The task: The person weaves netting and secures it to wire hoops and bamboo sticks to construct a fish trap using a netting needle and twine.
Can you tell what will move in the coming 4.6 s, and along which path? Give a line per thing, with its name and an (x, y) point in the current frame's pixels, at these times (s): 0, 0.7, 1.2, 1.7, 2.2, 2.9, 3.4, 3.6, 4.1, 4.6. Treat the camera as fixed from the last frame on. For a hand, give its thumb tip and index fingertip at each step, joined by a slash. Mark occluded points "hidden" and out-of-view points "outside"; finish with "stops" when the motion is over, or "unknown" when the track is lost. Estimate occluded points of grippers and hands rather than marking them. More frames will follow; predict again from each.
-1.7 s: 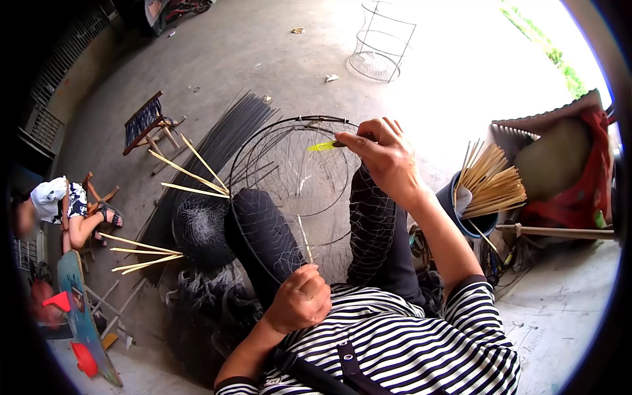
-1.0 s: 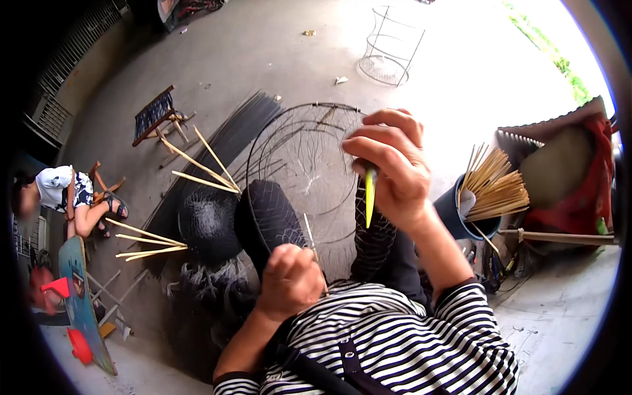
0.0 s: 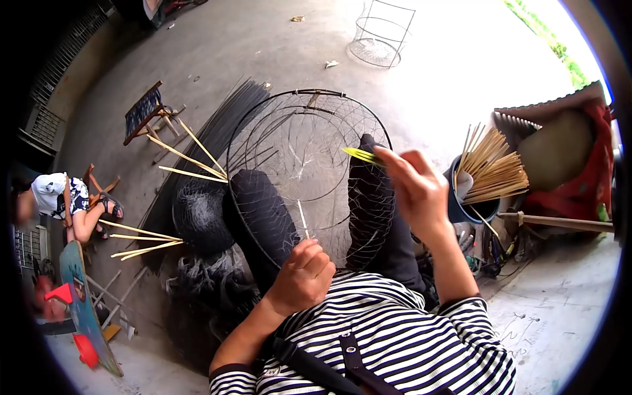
yellow netting needle with twine: (371, 158) (306, 125) (321, 220) (548, 180) (334, 142) (321, 155) (361, 240) (559, 218) (353, 170) (334, 173)
left hand: (329, 272)/(331, 270) (334, 271)/(336, 267) (325, 265)/(323, 264) (330, 268)/(334, 265) (325, 274)/(327, 270) (327, 267)/(328, 262) (339, 240)/(335, 240) (342, 258)/(342, 254) (325, 275)/(327, 271) (327, 276)/(328, 273)
right hand: (396, 171)/(387, 147) (317, 151)/(319, 115) (341, 208)/(321, 172) (536, 178)/(523, 166) (359, 144)/(340, 133) (320, 159)/(321, 141) (357, 236)/(351, 210) (544, 222)/(526, 216) (373, 187)/(359, 163) (352, 186)/(341, 168)

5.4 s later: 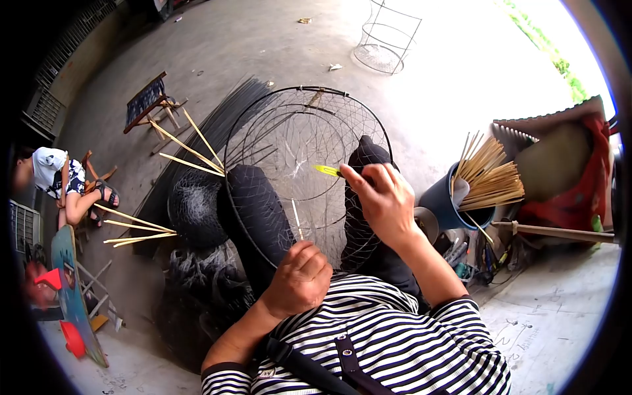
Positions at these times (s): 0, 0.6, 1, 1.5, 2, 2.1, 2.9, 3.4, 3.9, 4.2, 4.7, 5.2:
yellow netting needle with twine: (339, 173) (302, 168) (367, 203) (530, 180) (357, 186) (356, 192) (352, 193) (352, 194) (367, 219) (346, 223) (353, 217) (358, 212)
wire hoop fish trap with netting: (307, 175) (310, 180) (311, 183) (316, 181) (311, 180) (310, 179) (309, 181) (310, 181) (310, 179) (311, 184) (313, 186) (309, 192)
left hand: (328, 274)/(328, 271) (337, 270)/(337, 267) (332, 266)/(331, 264) (332, 274)/(337, 271) (329, 282)/(330, 280) (328, 282)/(329, 281) (329, 283)/(330, 281) (331, 284)/(331, 281) (331, 271)/(331, 271) (333, 276)/(332, 274) (343, 272)/(343, 269) (331, 297)/(333, 293)
right hand: (362, 188)/(344, 166) (314, 177)/(311, 157) (348, 211)/(337, 176) (503, 193)/(507, 174) (376, 202)/(364, 176) (375, 205)/(364, 181) (373, 209)/(360, 183) (370, 209)/(357, 185) (342, 201)/(339, 183) (357, 218)/(344, 178) (585, 240)/(585, 242) (379, 223)/(365, 200)

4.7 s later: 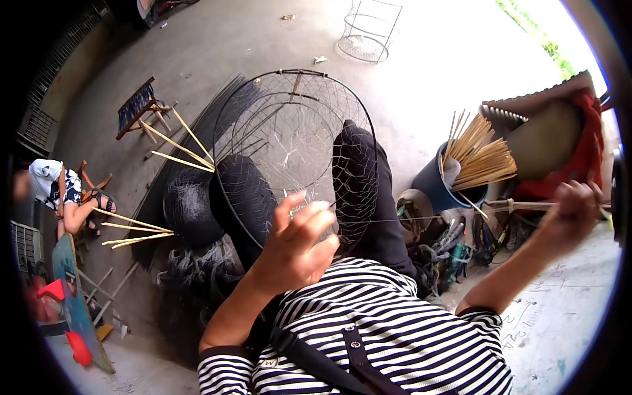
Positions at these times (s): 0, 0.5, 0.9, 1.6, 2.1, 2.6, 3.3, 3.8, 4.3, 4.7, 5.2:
yellow netting needle with twine: (335, 188) (342, 186) (336, 197) (332, 198) (419, 171) (448, 249) (348, 206) (343, 213) (295, 208) (329, 218) (338, 221)
wire hoop fish trap with netting: (294, 161) (291, 166) (292, 165) (292, 167) (295, 164) (304, 162) (310, 170) (307, 174) (303, 175) (300, 170) (308, 178)
left hand: (331, 246)/(331, 243) (321, 272)/(322, 267) (324, 271)/(325, 265) (324, 271)/(327, 266) (318, 251)/(320, 247) (336, 235)/(341, 232) (328, 273)/(328, 268) (330, 276)/(329, 271) (343, 269)/(346, 262) (329, 262)/(333, 257) (317, 261)/(313, 259)
right hand: (580, 200)/(581, 202) (364, 196)/(347, 172) (352, 213)/(342, 187) (347, 209)/(339, 188) (353, 180)/(356, 165) (422, 217)/(421, 208) (366, 213)/(357, 192) (363, 220)/(351, 200) (313, 231)/(301, 202) (354, 214)/(342, 193) (601, 253)/(587, 260)

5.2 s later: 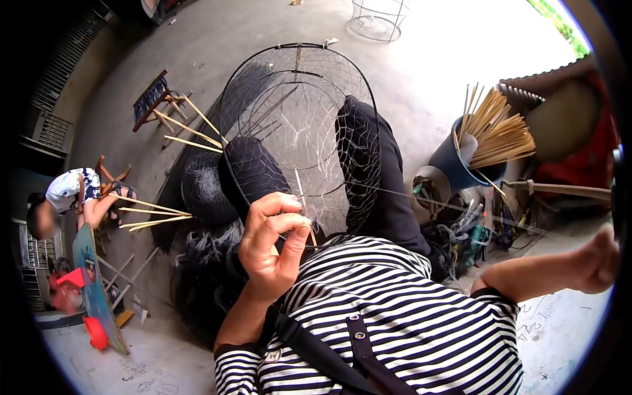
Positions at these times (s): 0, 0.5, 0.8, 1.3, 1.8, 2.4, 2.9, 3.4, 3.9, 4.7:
yellow netting needle with twine: (334, 186) (343, 190) (338, 193) (414, 128) (408, 191) (377, 204) (355, 214) (369, 177) (428, 233) (464, 211)
wire hoop fish trap with netting: (300, 142) (297, 147) (296, 147) (293, 144) (293, 147) (301, 158) (305, 155) (302, 150) (300, 152) (296, 143)
left hand: (309, 226)/(305, 224) (307, 232)/(304, 226) (311, 234)/(308, 229) (310, 240)/(307, 234) (306, 238)/(304, 233) (321, 238)/(322, 232) (316, 235)/(315, 229) (323, 233)/(325, 226) (304, 230)/(308, 224) (331, 216)/(309, 178)

